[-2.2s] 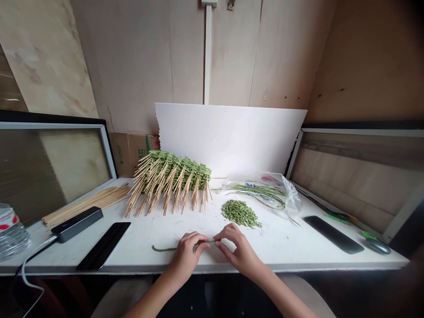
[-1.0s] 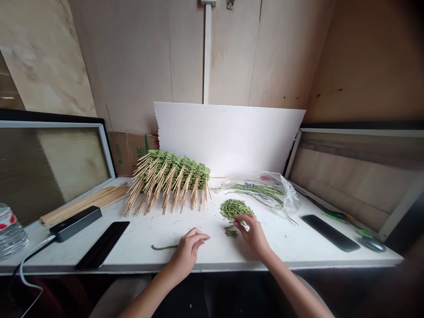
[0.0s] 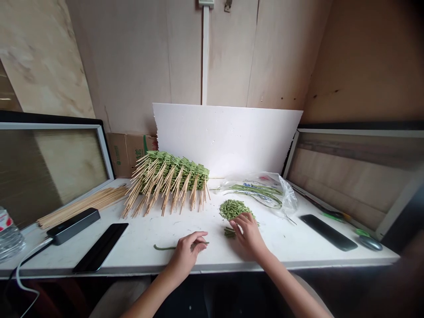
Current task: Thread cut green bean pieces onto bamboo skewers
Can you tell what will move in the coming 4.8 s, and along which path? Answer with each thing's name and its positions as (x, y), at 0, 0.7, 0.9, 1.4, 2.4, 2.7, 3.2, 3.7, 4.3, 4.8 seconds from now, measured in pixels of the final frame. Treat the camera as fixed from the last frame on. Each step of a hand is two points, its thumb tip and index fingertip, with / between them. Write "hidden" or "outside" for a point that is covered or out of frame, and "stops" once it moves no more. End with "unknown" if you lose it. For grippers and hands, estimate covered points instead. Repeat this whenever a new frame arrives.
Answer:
long green bean: (180, 247) (186, 249) (186, 249) (190, 253) (178, 248) (177, 246) (182, 243) (192, 246) stops
left hand: (204, 243)/(208, 235) (207, 243)/(210, 242) (208, 244)/(211, 245) (209, 253)/(216, 258) (203, 237)/(211, 241) (200, 237)/(209, 238) (202, 237)/(206, 232) (210, 243)/(211, 237) (209, 243)/(213, 245) (210, 244)/(213, 248)
right hand: (231, 222)/(228, 225) (215, 242)/(215, 242) (211, 247)/(211, 247) (213, 248)/(215, 256) (226, 229)/(223, 228) (231, 225)/(231, 225) (228, 227)/(227, 228) (215, 244)/(210, 245) stops

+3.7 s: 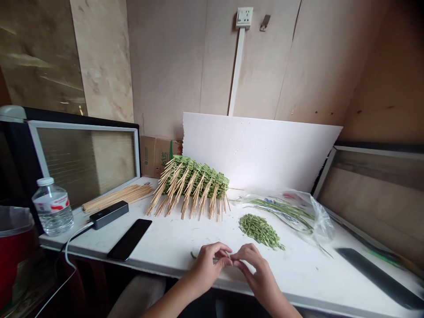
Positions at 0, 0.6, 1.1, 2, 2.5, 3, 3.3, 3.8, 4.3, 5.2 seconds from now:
left hand: (231, 258)/(232, 252) (231, 258)/(234, 262) (231, 259)/(235, 265) (231, 260)/(235, 267) (231, 260)/(235, 262) (231, 259)/(234, 259) stops

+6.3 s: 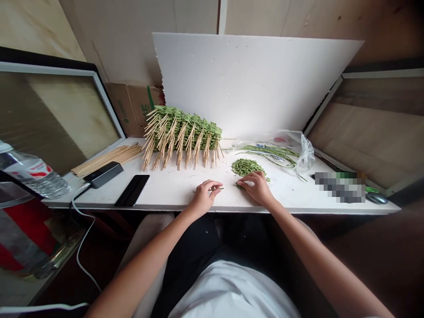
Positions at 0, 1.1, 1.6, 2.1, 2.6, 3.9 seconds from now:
long green bean: (209, 189) (214, 192) (217, 196) (214, 192) (217, 195) (221, 193)
left hand: (220, 189)/(223, 186) (222, 191)/(223, 191) (220, 195)/(226, 200) (220, 190)/(223, 192) (221, 194)/(225, 199) (225, 192)/(223, 198)
right hand: (238, 181)/(239, 181) (225, 192)/(224, 190) (226, 193)/(226, 196) (225, 194)/(223, 192) (226, 192)/(226, 195) (227, 190)/(227, 193)

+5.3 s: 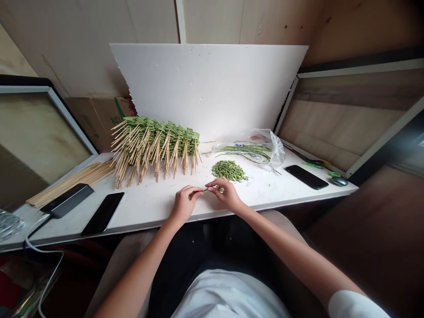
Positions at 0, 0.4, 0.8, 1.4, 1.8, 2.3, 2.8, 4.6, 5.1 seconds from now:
long green bean: (201, 191) (203, 195) (205, 198) (201, 190) (205, 192) (204, 192) (206, 200) hidden hidden
left hand: (202, 192)/(203, 191) (206, 195)/(208, 197) (206, 198)/(208, 204) (199, 191)/(203, 187) (206, 193)/(204, 186) (207, 193)/(206, 191) (209, 196)/(209, 203) (73, 179)/(71, 179) unknown
right hand: (207, 188)/(206, 187) (207, 192)/(208, 195) (206, 195)/(208, 197) (215, 185)/(215, 183) (208, 192)/(206, 190) (209, 193)/(205, 192) (208, 193)/(209, 198) (213, 185)/(213, 182) (211, 183)/(213, 182)

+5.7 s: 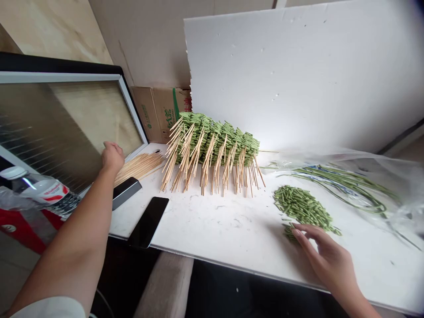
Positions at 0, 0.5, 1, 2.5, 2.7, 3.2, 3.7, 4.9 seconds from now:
bamboo skewer: (113, 148) (178, 172) (257, 237) (251, 270) (245, 264) (265, 250) (266, 252) (261, 243)
cut green bean piece: hidden (306, 229) (314, 231) (301, 235) (305, 235) (306, 240) (302, 243) (306, 237)
left hand: (120, 145)/(118, 148) (185, 166)/(186, 161) (254, 244)/(253, 239) (248, 237)/(250, 230) (259, 248)/(252, 225) (267, 263)/(267, 247) (267, 262)/(268, 249) (257, 248)/(257, 250)
right hand: (297, 233)/(294, 231) (309, 231)/(301, 224) (336, 232)/(319, 224) (314, 238)/(300, 229) (323, 237)/(308, 229) (324, 244)/(308, 233) (317, 245)/(303, 237) (324, 240)/(307, 231)

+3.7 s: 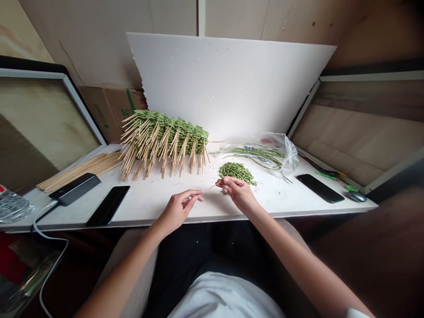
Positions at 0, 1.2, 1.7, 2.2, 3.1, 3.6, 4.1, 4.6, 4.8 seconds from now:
cut green bean piece: (220, 182) (222, 179) (222, 180) (221, 180) (217, 181) (217, 180) (228, 176) stops
left hand: (199, 198)/(203, 193) (195, 194)/(198, 197) (196, 195)/(199, 198) (197, 195)/(200, 201) (198, 196)/(201, 199) (197, 196)/(200, 199) (195, 196)/(197, 199) stops
right hand: (225, 179)/(222, 180) (228, 175)/(225, 176) (229, 176)/(225, 177) (228, 176)/(224, 177) (221, 182)/(218, 180) (219, 182)/(217, 183) (232, 173)/(231, 173) (231, 174)/(227, 175) (231, 175)/(227, 176)

